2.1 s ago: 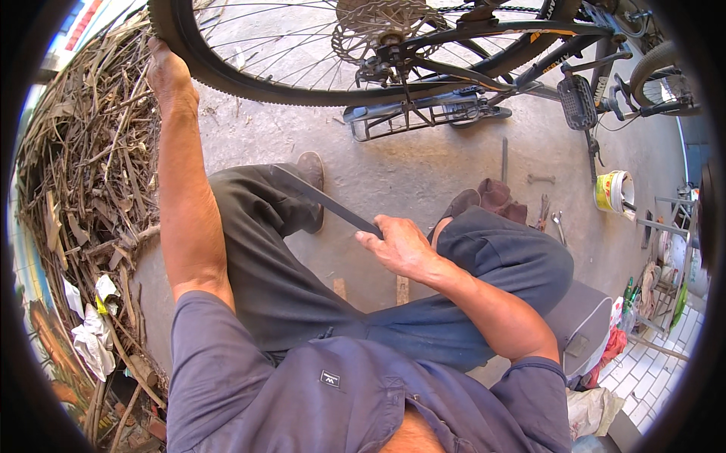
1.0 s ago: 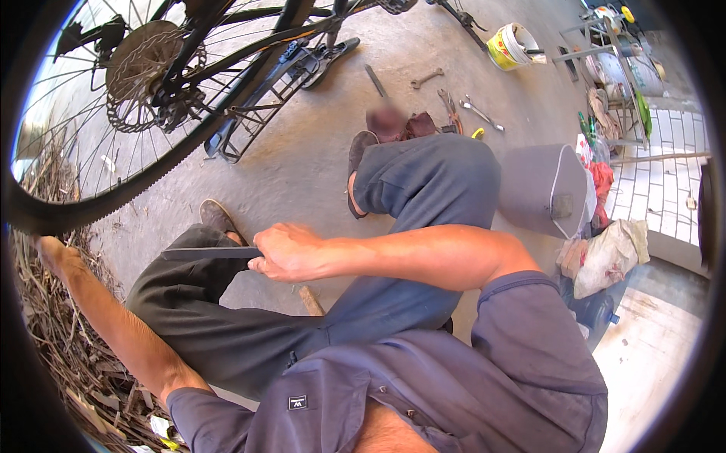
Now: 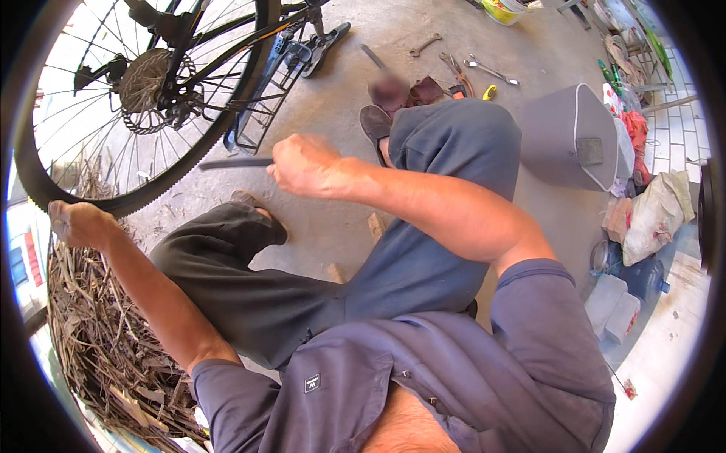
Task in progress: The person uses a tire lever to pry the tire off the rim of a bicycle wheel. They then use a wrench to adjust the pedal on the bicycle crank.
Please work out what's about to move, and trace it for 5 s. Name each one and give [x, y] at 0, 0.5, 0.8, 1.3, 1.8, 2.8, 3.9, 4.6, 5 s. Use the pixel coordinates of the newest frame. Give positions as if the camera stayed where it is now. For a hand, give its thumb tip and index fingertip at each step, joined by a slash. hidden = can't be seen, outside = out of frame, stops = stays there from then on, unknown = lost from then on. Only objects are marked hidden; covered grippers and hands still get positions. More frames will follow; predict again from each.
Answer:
flat steel tire lever: [259, 162] [316, 121] [356, 78] [366, 68] [362, 75] [351, 71] [351, 38] [354, 35] [357, 34]
left hand: [57, 209]/[58, 200] [126, 62]/[115, 49] [274, 44]/[272, 26] [299, 119]/[303, 85] [293, 122]/[295, 88] unknown
right hand: [272, 171]/[287, 170] [335, 118]/[344, 120] [377, 69]/[382, 70] [383, 71]/[393, 76] [377, 85]/[380, 93] [361, 80]/[359, 88] [357, 31]/[356, 38] [363, 28]/[359, 34] [366, 27]/[362, 33]

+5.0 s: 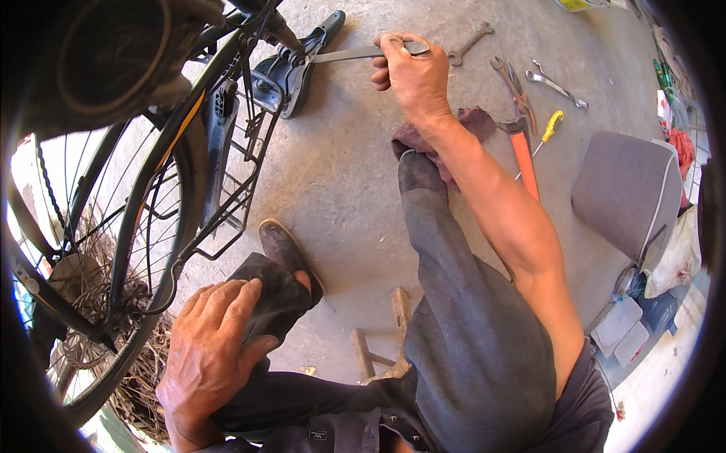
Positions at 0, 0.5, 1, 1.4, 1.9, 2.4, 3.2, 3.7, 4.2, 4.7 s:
flat steel tire lever: [365, 52] [360, 50] [370, 51] [361, 56] [354, 61] [365, 62] [380, 68] [378, 72] [356, 118] [362, 128]
maroon rag: [454, 134] [454, 134] [454, 134] [454, 134] [454, 134] [454, 134] [454, 134] [454, 134] [454, 134] [441, 146]
right hand: [384, 37]/[376, 47] [371, 37]/[367, 48] [391, 38]/[382, 47] [373, 44]/[367, 53] [370, 49]/[364, 59] [382, 52]/[375, 62] [396, 61]/[391, 64] [388, 73]/[386, 71] [382, 178]/[366, 151] [387, 162]/[385, 146]

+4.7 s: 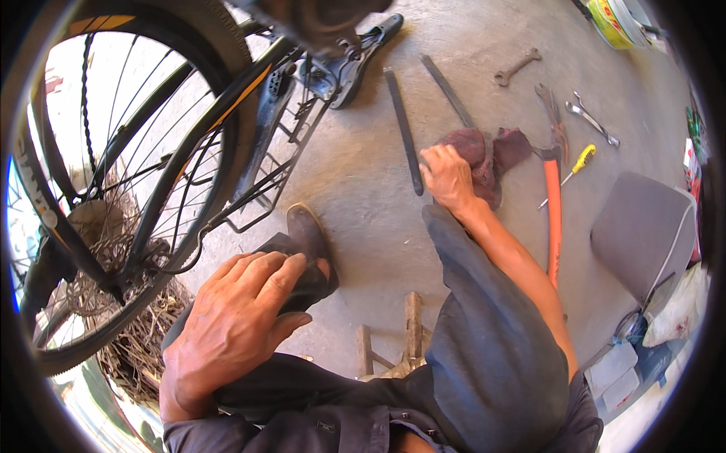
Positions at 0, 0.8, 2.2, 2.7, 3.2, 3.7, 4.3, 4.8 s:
flat steel tire lever: [449, 93] [449, 93] [476, 117] [458, 114] [600, 102] [551, 126] [513, 127] [429, 159]
maroon rag: [484, 159] [522, 170] [494, 188] [494, 188] [494, 188] [498, 170] [571, 231] [571, 231]
right hand: [424, 169]/[424, 153] [533, 165]/[537, 157] [489, 133]/[490, 125] [459, 122]/[472, 125] [580, 77]/[571, 87] [522, 118]/[515, 129] [499, 117]/[500, 125] [430, 162]/[427, 166]

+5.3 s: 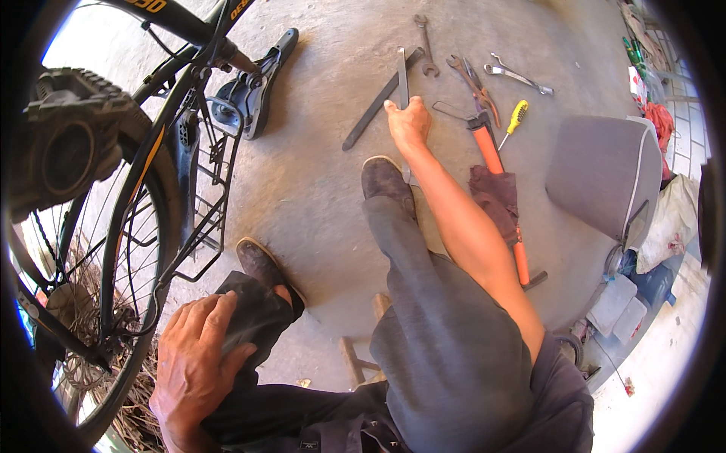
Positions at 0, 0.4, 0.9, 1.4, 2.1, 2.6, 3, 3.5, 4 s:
flat steel tire lever: [382, 97] [383, 96] [394, 87] [392, 91] [388, 92] [395, 100] [437, 50] [437, 62] [488, 78]
flat steel tire lever: [404, 96] [388, 83] [380, 91] [385, 92] [385, 93] [393, 101] [431, 52] [429, 63] [481, 79]
rusty open-end wrench: [427, 45] [427, 45] [427, 45] [427, 45] [427, 45] [427, 45] [438, 56] [450, 68] [460, 80]
left hand: [246, 352]/[229, 297] [245, 351]/[232, 298] [241, 354]/[229, 300] [238, 355]/[227, 301] [237, 351]/[227, 295] [243, 348]/[232, 293] [253, 341]/[245, 284] [250, 336]/[238, 283] [242, 340]/[233, 286]
right hand: [387, 103]/[407, 104] [374, 105]/[396, 95] [382, 105]/[397, 93] [389, 104]/[400, 93] [389, 105]/[396, 94] [381, 102]/[380, 101] [425, 57]/[432, 51] [430, 70]/[431, 71] [479, 86]/[486, 80]

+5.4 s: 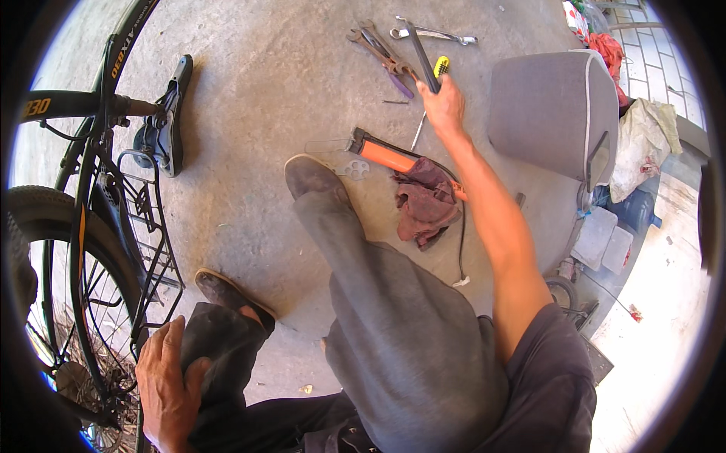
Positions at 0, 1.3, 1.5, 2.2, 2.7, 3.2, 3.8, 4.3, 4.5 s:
flat steel tire lever: [431, 79] [467, 51] [462, 59] [428, 110] [406, 99] [441, 36] [409, 73] [425, 120] [415, 157]
flat steel tire lever: [433, 79] [465, 51] [464, 59] [426, 109] [404, 100] [442, 36] [405, 74] [423, 121] [414, 158]
long silver wrench: [434, 35] [434, 35] [430, 40] [403, 64] [399, 53] [399, 53] [402, 84] [394, 86] [394, 86]
thin silver wrench: [411, 26] [411, 26] [433, 24] [412, 64] [418, 56] [418, 56] [393, 56] [392, 71] [392, 71]
yellow-handled screwdriver: [437, 77] [437, 77] [437, 77] [406, 101] [404, 84] [436, 39] [393, 51] stops
right hand: [419, 84]/[438, 78] [463, 56]/[469, 53] [464, 73]/[467, 67] [419, 115]/[431, 116] [399, 100]/[413, 99] [436, 43]/[447, 45] [412, 80]/[411, 60] [422, 130]/[431, 124] [412, 165]/[420, 159]

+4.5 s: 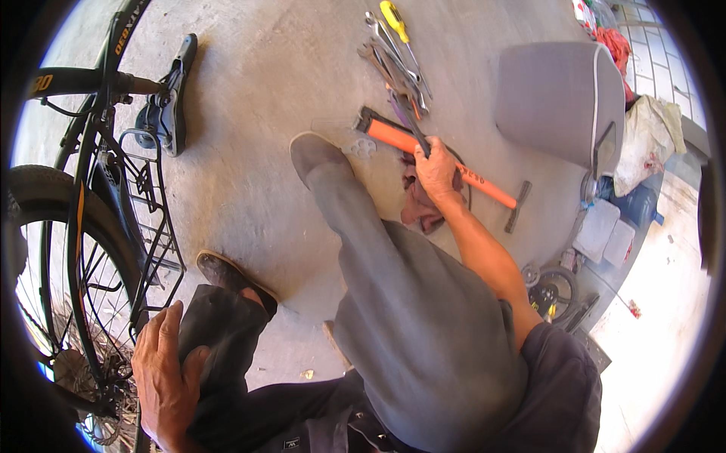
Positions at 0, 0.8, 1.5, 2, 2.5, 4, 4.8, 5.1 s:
flat steel tire lever: [421, 138] [470, 172] [408, 146] [355, 144] [370, 58] [246, 362] [296, 333] [285, 339]
flat steel tire lever: [420, 139] [468, 172] [406, 147] [356, 147] [369, 60] [249, 364] [298, 336] [287, 341]
flat multi-hole wrench: [360, 147] [360, 147] [360, 147] [325, 149] [352, 107] stops
left hand: [198, 358]/[174, 309] [190, 355]/[176, 312] [242, 379]/[210, 345] [245, 396]/[208, 355] [253, 401]/[213, 371] [239, 353]/[230, 356] [240, 352]/[227, 350] [237, 348]/[227, 347]
right hand: [418, 146]/[426, 140] [468, 181]/[476, 164] [407, 155]/[412, 141] [355, 150]/[352, 135] [364, 69]/[375, 67] [258, 370]/[259, 365] [252, 357]/[254, 349] [254, 362]/[252, 355]

